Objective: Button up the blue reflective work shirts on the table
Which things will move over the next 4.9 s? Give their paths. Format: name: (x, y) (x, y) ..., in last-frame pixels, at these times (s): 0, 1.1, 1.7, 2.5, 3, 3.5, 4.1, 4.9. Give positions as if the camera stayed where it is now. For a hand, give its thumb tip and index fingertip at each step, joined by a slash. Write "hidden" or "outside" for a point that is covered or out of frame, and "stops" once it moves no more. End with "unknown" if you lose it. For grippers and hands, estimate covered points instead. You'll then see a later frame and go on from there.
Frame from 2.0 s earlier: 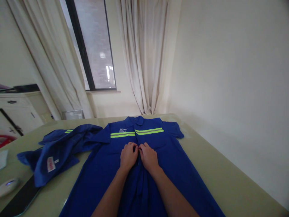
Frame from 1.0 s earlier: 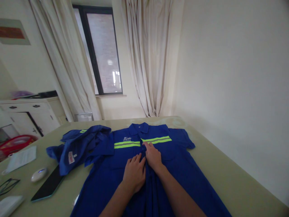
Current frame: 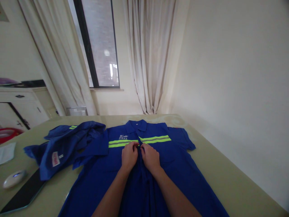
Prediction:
blue work shirt with reflective stripe: (141, 166) (144, 170) (142, 176) (142, 176) (143, 176) stops
left hand: (135, 146)/(139, 145) (142, 156)/(141, 146) (138, 147)/(139, 144) (139, 142)/(141, 143) (138, 141)/(139, 143) (139, 141)/(140, 141) stops
right hand: (142, 148)/(141, 149) (147, 150)/(144, 146) (144, 145)/(142, 143) (142, 142)/(142, 145) (141, 144)/(140, 144) (142, 142)/(140, 143) (142, 142)/(140, 142) (147, 139)/(146, 140)

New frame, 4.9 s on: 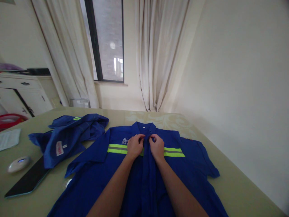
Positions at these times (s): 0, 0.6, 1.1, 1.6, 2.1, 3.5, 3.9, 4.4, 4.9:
blue work shirt with reflective stripe: (146, 174) (145, 172) (145, 168) (151, 158) (147, 152) (146, 147) (144, 155) (145, 157) (130, 148)
left hand: (142, 139)/(145, 137) (148, 182)/(155, 165) (149, 197)/(157, 164) (149, 162)/(153, 153) (146, 180)/(147, 161) (145, 184)/(149, 163) (139, 184)/(140, 185) (145, 158)/(146, 147) (118, 111)/(120, 109)
right hand: (151, 136)/(150, 137) (153, 129)/(150, 134) (151, 142)/(150, 139) (159, 157)/(161, 146) (154, 148)/(153, 144) (154, 166)/(147, 152) (161, 159)/(156, 161) (157, 165)/(153, 152) (163, 152)/(161, 147)

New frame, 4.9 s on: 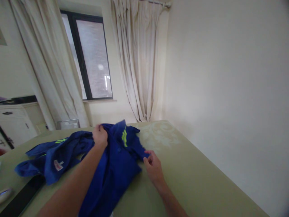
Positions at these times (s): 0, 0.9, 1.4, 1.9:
blue work shirt with reflective stripe: (115, 160) (85, 149) stops
left hand: (102, 127)/(105, 125) (140, 175)/(142, 163) (139, 174)/(142, 167) (140, 178)/(142, 172)
right hand: (145, 157)/(144, 153) (138, 176)/(134, 165) (139, 177)/(133, 165) (129, 186)/(122, 189)

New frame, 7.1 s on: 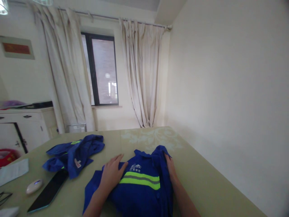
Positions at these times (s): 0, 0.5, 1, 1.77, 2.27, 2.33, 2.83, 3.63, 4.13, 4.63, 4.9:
blue work shirt with reflective stripe: (138, 187) (145, 207) (158, 200) (140, 164) (126, 154) (124, 154) (119, 153) (134, 157) (146, 176) (137, 171) (137, 173)
left hand: (123, 165)/(121, 158) (122, 206)/(123, 187) (105, 194)/(101, 184) (136, 200)/(134, 177) (116, 161)/(117, 161) (112, 161)/(114, 162) (111, 162)/(116, 157) (105, 169)/(109, 163) (123, 179)/(126, 177) (123, 166)/(121, 158) (137, 189)/(134, 171)

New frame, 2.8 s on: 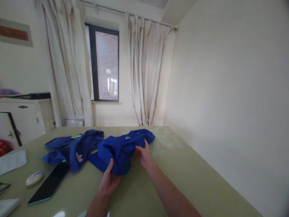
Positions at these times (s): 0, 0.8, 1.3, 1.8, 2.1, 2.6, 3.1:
blue work shirt with reflective stripe: (122, 149) (138, 153) (148, 173) (140, 167) (139, 170) (137, 168) (143, 169)
left hand: (114, 158)/(119, 154) (110, 164)/(113, 158) (126, 175)/(128, 173) (125, 163)/(123, 154) (139, 185)/(135, 168) (130, 163)/(128, 155) (128, 171)/(129, 159)
right hand: (136, 146)/(143, 138) (177, 124)/(175, 123) unknown

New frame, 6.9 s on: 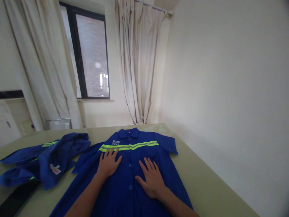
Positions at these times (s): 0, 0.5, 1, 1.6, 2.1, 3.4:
blue work shirt with reflective stripe: (130, 173) (132, 165) (131, 160) (131, 164) (131, 168) (133, 165)
left hand: (121, 156)/(119, 149) (132, 182)/(129, 167) (127, 167)/(127, 159) (145, 193)/(147, 194) (157, 216)/outside (129, 181)/(127, 179)
right hand: (135, 177)/(138, 161) (138, 151)/(140, 144) (140, 170)/(143, 167) (152, 171)/(151, 172) (148, 161)/(144, 163) (146, 168)/(142, 167)

